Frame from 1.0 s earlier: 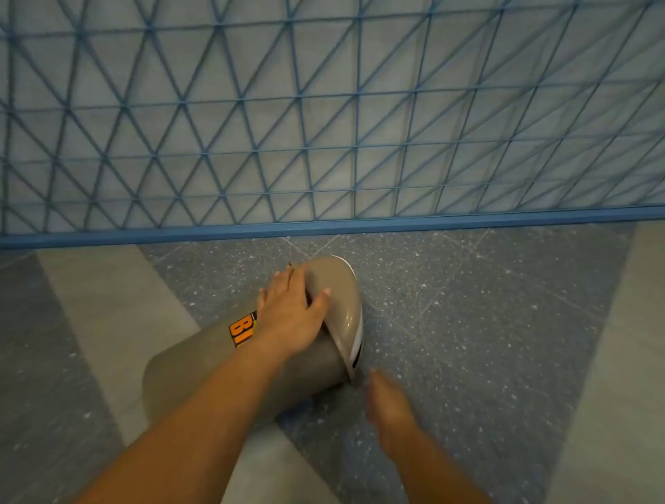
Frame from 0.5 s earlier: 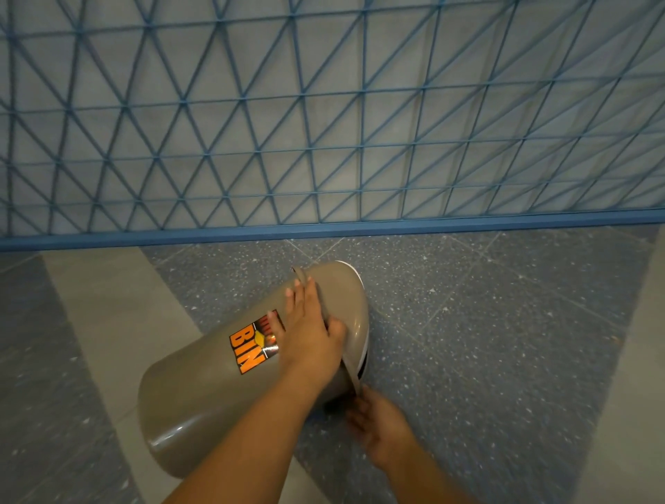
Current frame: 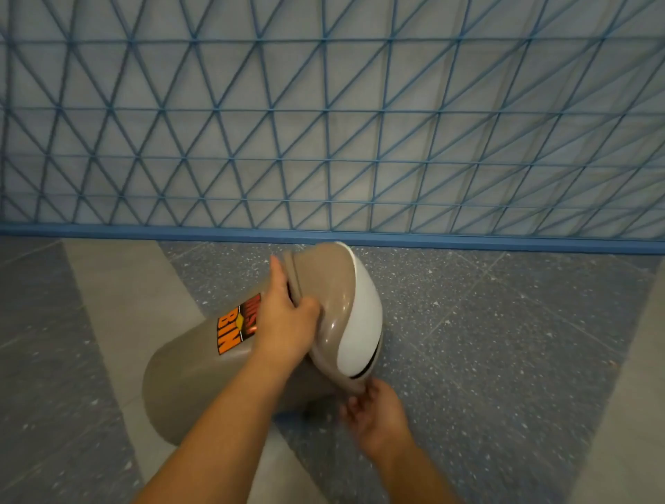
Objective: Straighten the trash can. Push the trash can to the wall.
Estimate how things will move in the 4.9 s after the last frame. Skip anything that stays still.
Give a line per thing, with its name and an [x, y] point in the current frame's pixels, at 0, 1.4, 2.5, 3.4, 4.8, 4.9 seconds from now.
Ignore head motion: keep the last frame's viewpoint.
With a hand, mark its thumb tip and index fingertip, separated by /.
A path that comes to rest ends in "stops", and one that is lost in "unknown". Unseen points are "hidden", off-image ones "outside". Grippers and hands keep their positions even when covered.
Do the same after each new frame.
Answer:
brown trash can with white swing lid: [272, 343] [261, 306] [381, 265] [376, 218] stops
left hand: [312, 298]/[277, 250] [179, 332]/[194, 322] [321, 271]/[308, 253] [328, 209]/[325, 199] [329, 199]/[326, 193] [328, 198]/[325, 191]
right hand: [362, 377]/[355, 377] [336, 300]/[330, 299] [466, 263]/[469, 257] [442, 208]/[440, 210] [437, 203]/[430, 217] [436, 208]/[428, 219]

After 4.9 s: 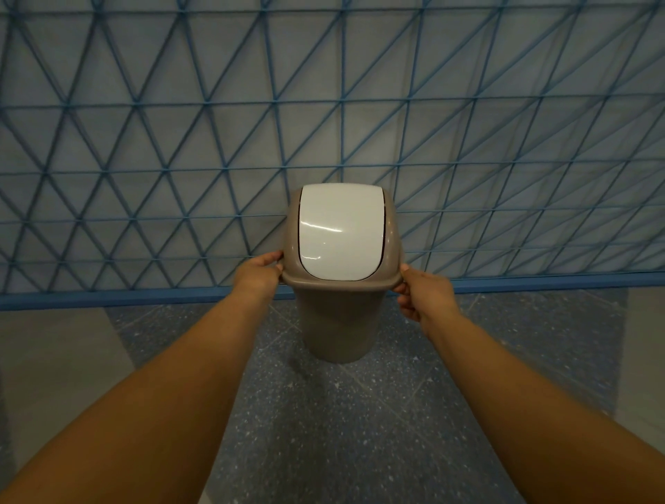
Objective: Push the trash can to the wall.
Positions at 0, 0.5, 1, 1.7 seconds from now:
left hand: [287, 261]/[284, 252] [289, 265]/[284, 255] [287, 264]/[284, 255] [277, 277]/[272, 259]

